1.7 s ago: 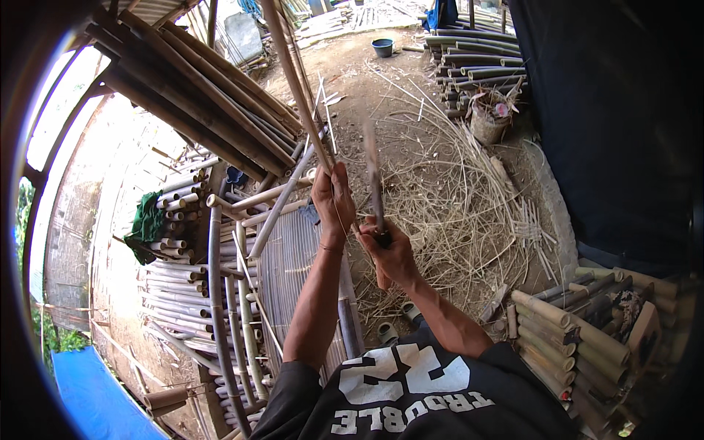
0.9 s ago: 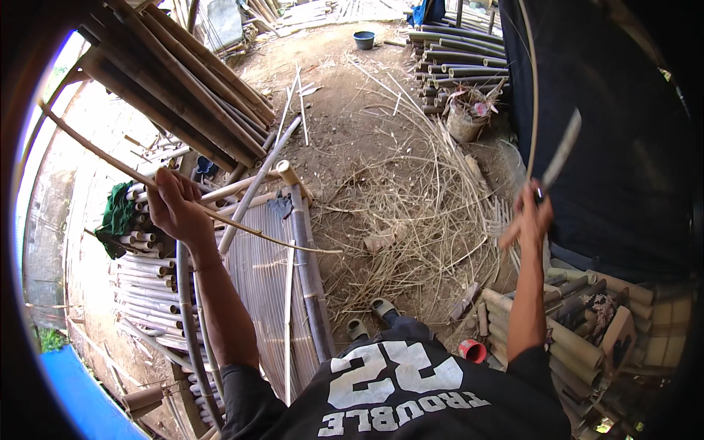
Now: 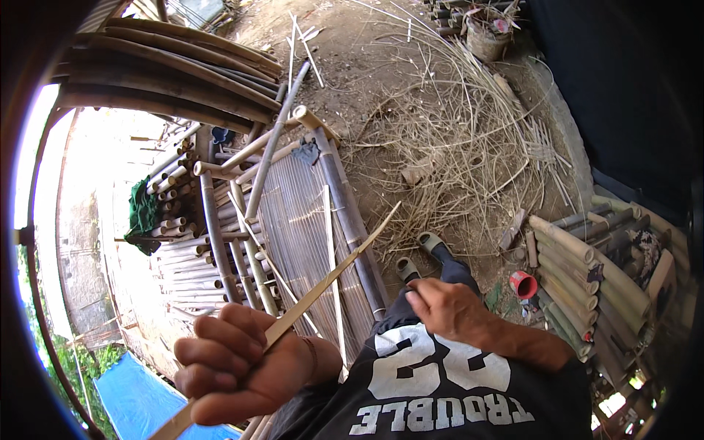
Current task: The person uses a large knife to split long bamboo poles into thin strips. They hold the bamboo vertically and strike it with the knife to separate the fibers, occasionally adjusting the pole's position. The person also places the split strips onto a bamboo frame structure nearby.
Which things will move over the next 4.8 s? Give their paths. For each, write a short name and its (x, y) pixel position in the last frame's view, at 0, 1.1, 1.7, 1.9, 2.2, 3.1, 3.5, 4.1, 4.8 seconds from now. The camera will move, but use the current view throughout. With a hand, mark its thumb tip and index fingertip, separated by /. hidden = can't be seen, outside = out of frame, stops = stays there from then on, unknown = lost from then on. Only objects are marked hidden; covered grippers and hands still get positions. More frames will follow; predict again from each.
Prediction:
large knife with wooden handle: hidden (349, 240) (470, 191) (494, 187) (487, 180) (408, 179) (432, 159) (398, 138) (328, 280)
long flat bamboo strip: (280, 327) (287, 299) (319, 165) (322, 132) (367, 72) (392, 129) (359, 158) (384, 175) (279, 199)
left hand: (194, 422)/(232, 378) (192, 400)/(234, 358) (240, 176)/(278, 173) (158, 93)/(214, 128) (282, 6)/(309, 46) (370, 101)/(373, 124) (274, 148)/(303, 159) (373, 271)/(348, 252) (326, 301)/(328, 289)
right hand: (412, 296)/(418, 290) (375, 275)/(384, 272) (475, 202)/(480, 212) (498, 200)/(502, 211) (492, 193)/(496, 202) (424, 180)/(427, 182) (428, 155)/(424, 169) (385, 151)/(384, 158) (336, 286)/(355, 257)

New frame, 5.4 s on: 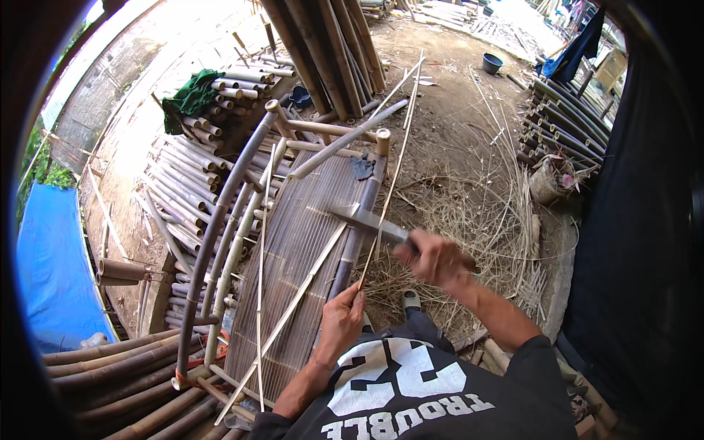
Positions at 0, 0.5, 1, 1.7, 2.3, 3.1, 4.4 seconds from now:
large knife with wooden handle: (394, 233) (419, 240) (469, 182) (539, 127) (446, 236) (517, 163) (460, 215)
long flat bamboo strip: (389, 192) (425, 199) (441, 214) (419, 235) (464, 182) (470, 219) (476, 194)
left hand: (363, 291)/(365, 281) (389, 305)/(389, 293) (383, 332)/(386, 322) (348, 357)/(352, 349) (428, 274)/(435, 268) (394, 345)/(405, 336) (428, 284)/(440, 269)
right hand: (397, 249)/(417, 248) (433, 255)/(448, 245) (476, 197)/(488, 203) (543, 151)/(542, 166) (459, 242)/(467, 241) (525, 184)/(524, 192) (475, 230)/(487, 221)

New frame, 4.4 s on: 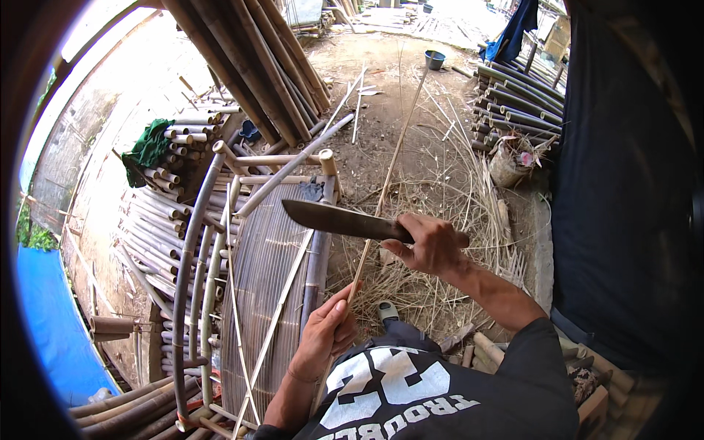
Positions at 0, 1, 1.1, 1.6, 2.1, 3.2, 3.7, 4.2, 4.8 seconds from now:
large knife with wooden handle: (372, 228) (451, 165) (389, 226) (462, 152) (499, 149) (403, 190) (353, 276) (372, 231) (471, 126)
long flat bamboo strip: (381, 203) (366, 208) (377, 198) (427, 224) (355, 197) (372, 207) (342, 199) (350, 201) (371, 218)
left hand: (343, 303)/(359, 286) (320, 349)/(335, 341) (340, 311)/(353, 303) (350, 357)/(362, 351) (288, 330)/(303, 333) (335, 318)/(346, 311) (335, 294)/(339, 290) (331, 327)/(335, 322) (301, 397)/(304, 392)
right hand: (387, 240)/(407, 226) (462, 183)/(461, 193) (403, 243)/(416, 229) (472, 177)/(479, 188) (493, 150)/(489, 168) (389, 167)/(392, 179) (362, 286)/(383, 274) (377, 240)/(400, 236) (474, 137)/(483, 154)

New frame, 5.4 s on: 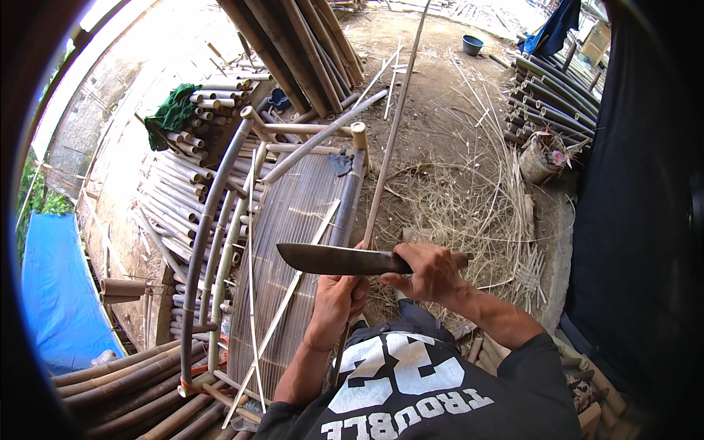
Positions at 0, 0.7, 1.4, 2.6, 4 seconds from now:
large knife with wooden handle: (370, 263) (404, 215) (540, 146) (469, 137) (523, 118)
long flat bamboo strip: (383, 176) (402, 181) (427, 196) (431, 198) (462, 207)
left hand: (358, 265)/(367, 247) (365, 302)/(371, 278) (328, 375)/(337, 360) (330, 367)/(353, 353) (333, 388)/(346, 386)
right hand: (384, 276)/(403, 258) (416, 234)/(430, 227) (536, 124)/(530, 149) (479, 158)/(489, 169) (533, 144)/(531, 153)

